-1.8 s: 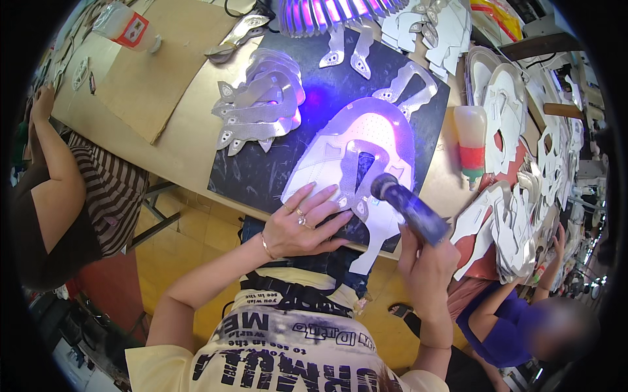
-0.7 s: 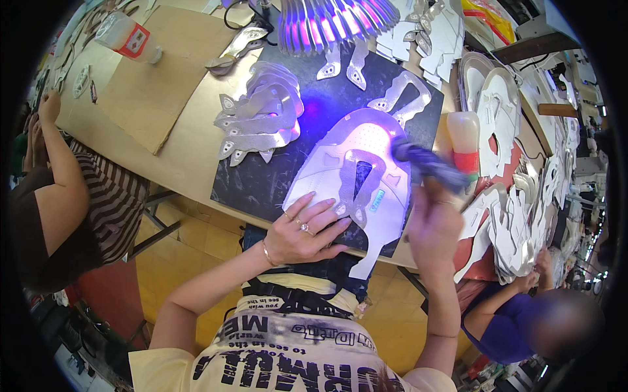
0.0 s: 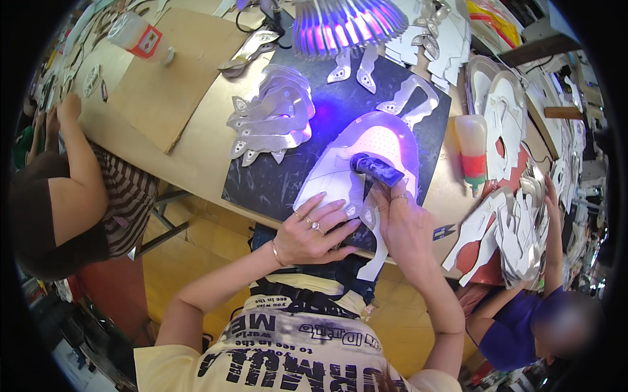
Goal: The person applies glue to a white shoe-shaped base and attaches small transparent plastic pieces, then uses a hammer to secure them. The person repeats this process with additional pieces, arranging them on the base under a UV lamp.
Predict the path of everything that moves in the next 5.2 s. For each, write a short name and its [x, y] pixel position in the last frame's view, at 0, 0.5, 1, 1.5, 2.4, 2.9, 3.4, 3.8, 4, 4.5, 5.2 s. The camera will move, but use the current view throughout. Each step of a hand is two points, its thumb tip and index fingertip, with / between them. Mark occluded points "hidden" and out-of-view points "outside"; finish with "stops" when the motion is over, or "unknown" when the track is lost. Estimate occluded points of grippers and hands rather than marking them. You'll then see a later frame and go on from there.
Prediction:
hammer with wooden handle: [383, 178] [457, 207] [458, 189] stops
white shoe upper with silver eyelet piece: [361, 176] [371, 174] [367, 173] [358, 177] [350, 178] [350, 176] [342, 177] [339, 172] [339, 170] [338, 188] [339, 184]
left hand: [352, 247]/[355, 220] [359, 215]/[360, 177] [363, 234]/[374, 199] [370, 191]/[356, 182] [369, 186]/[354, 182] [367, 181]/[352, 177] [335, 216]/[347, 193] [344, 219]/[355, 192] [348, 216]/[357, 189] [345, 194]/[349, 172] [343, 198]/[350, 175]
right hand: [381, 195]/[394, 186] [461, 214]/[455, 215] [467, 187]/[473, 184] [389, 199]/[401, 214] [380, 204]/[390, 217] [381, 203]/[389, 210] [382, 217]/[372, 191] [376, 213]/[370, 186] [381, 193]/[370, 174] [363, 164]/[365, 154] [359, 158]/[369, 148]

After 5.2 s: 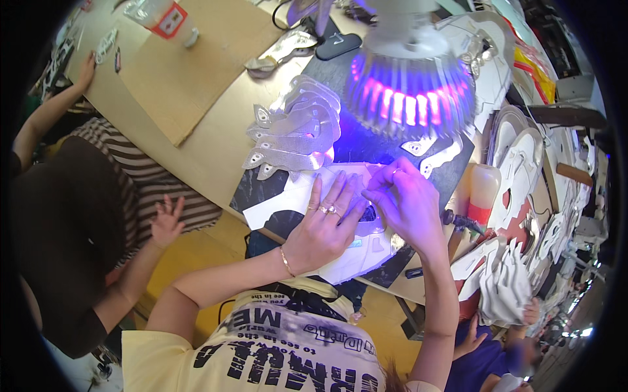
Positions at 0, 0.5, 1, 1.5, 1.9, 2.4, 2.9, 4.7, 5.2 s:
white shoe upper with silver eyelet piece: [348, 211] [349, 209] [343, 208] [345, 206] [357, 206] [387, 191] [379, 186] [471, 63] [471, 63]
left hand: [349, 223]/[360, 204] [335, 222]/[347, 199] [314, 211]/[311, 198] [258, 198]/[254, 196] [293, 214]/[299, 210] [337, 242]/[349, 226] [351, 245]/[369, 207] [337, 217]/[348, 205] [345, 217]/[353, 207]
right hand: [373, 191]/[384, 183] [376, 226]/[371, 195] [358, 225]/[361, 197] [408, 228]/[436, 209] [402, 222]/[424, 208] [435, 189]/[446, 166] [418, 193]/[440, 175] [502, 166]/[529, 173] [521, 178]/[541, 173]

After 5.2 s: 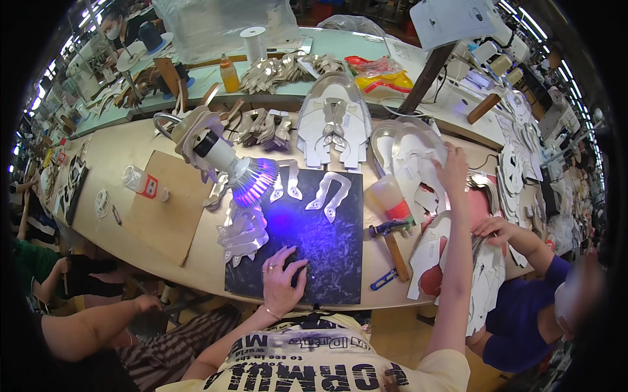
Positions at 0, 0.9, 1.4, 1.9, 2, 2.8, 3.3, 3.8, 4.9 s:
white shoe upper without eyelet piece: [417, 165] [483, 145] [339, 261] [341, 264] [337, 265] [340, 262] [328, 269] [325, 265] [328, 261]
left hand: [302, 271]/[303, 262] [301, 271]/[303, 263] [236, 246]/[231, 236] [255, 235]/[248, 222] [257, 239]/[251, 226] [264, 248]/[261, 235] [262, 246]/[261, 233] [298, 273]/[293, 257] [297, 275]/[294, 260]
right hand: [434, 159]/[445, 140] [521, 157]/[529, 149] [363, 231]/[374, 211] [364, 238]/[376, 221] [357, 234]/[370, 214] [374, 253]/[381, 240] [363, 264]/[370, 243] [350, 131]/[362, 111] [350, 123]/[354, 112]

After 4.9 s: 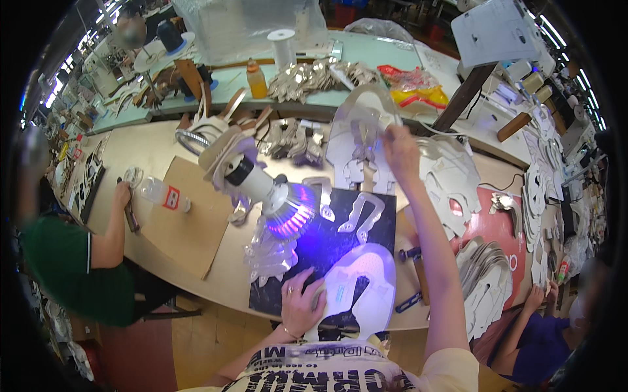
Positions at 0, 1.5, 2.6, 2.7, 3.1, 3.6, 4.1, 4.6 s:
left hand: [323, 294]/[321, 280] [282, 257]/[270, 238] [288, 267]/[272, 245] [288, 269]/[272, 247] [284, 268]/[270, 248] [274, 265]/[266, 246] [277, 260]/[273, 242] [278, 258]/[274, 239]
right hand: [384, 139]/[390, 128] [290, 247]/[291, 226] [306, 262]/[309, 238] [303, 265]/[307, 243] [300, 262]/[303, 251] [299, 266]/[299, 254] [340, 236]/[344, 223] [353, 225]/[359, 206]

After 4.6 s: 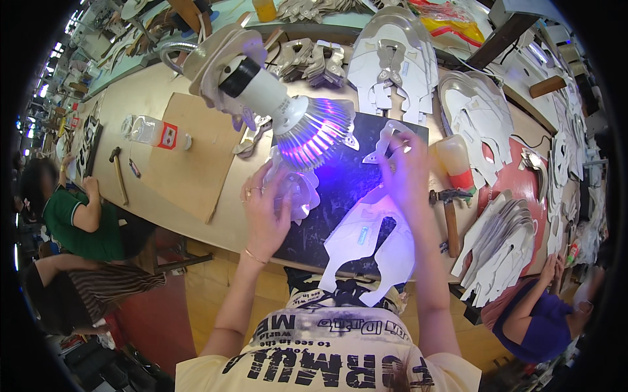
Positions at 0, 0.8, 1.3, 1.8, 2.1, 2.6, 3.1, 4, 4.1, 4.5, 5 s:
left hand: [291, 194]/[287, 172] [226, 196]/[229, 185] [296, 212]/[288, 182] [293, 213]/[285, 189] [292, 214]/[284, 192] [292, 213]/[284, 190] [296, 212]/[287, 194] [299, 214]/[283, 203] [298, 214]/[282, 204] [296, 213]/[282, 204] [301, 213]/[278, 175]
right hand: [379, 158]/[386, 137] [321, 222]/[322, 207] [311, 205]/[307, 186] [309, 211]/[305, 191] [310, 214]/[307, 193] [319, 209]/[319, 189] [325, 209]/[326, 191] [317, 186]/[326, 178] [315, 186]/[323, 179] [311, 199]/[317, 193] [311, 190]/[312, 185]

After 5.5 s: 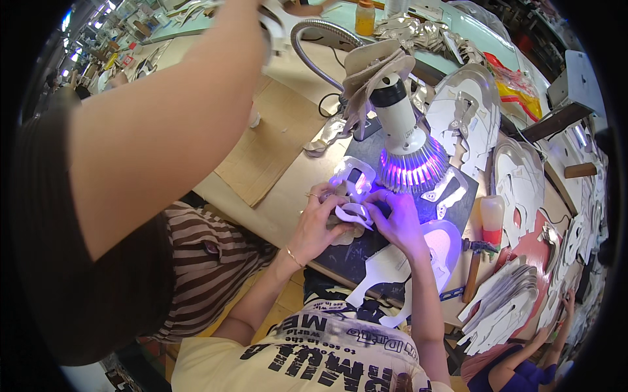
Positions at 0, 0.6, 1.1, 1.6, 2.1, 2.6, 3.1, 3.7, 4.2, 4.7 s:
white shoe upper with silver eyelet piece: [464, 113] [464, 113] [463, 113] [456, 118] [454, 118] [453, 109] [450, 109] [438, 100] [443, 99] [452, 113]
stack of silver U-shaped pieces: [350, 201] [349, 203] [346, 205] [336, 219] [334, 221] [334, 222] [335, 221] [334, 223] [336, 221] [340, 217]
left hand: [351, 227]/[344, 201] [347, 227]/[344, 203] [347, 229]/[340, 204] [337, 232]/[329, 205] [335, 232]/[328, 204] [336, 231]/[331, 201] [338, 229]/[329, 205] [335, 231]/[330, 201] [337, 230]/[330, 200] [342, 227]/[332, 204]
right hand: [371, 201]/[373, 196] [365, 207]/[364, 201] [472, 127]/[489, 116] [466, 114]/[479, 106] [471, 110]/[484, 102] [453, 125]/[458, 94] [462, 111]/[476, 90] [450, 118]/[447, 100] [457, 115]/[456, 97] [471, 114]/[472, 92]

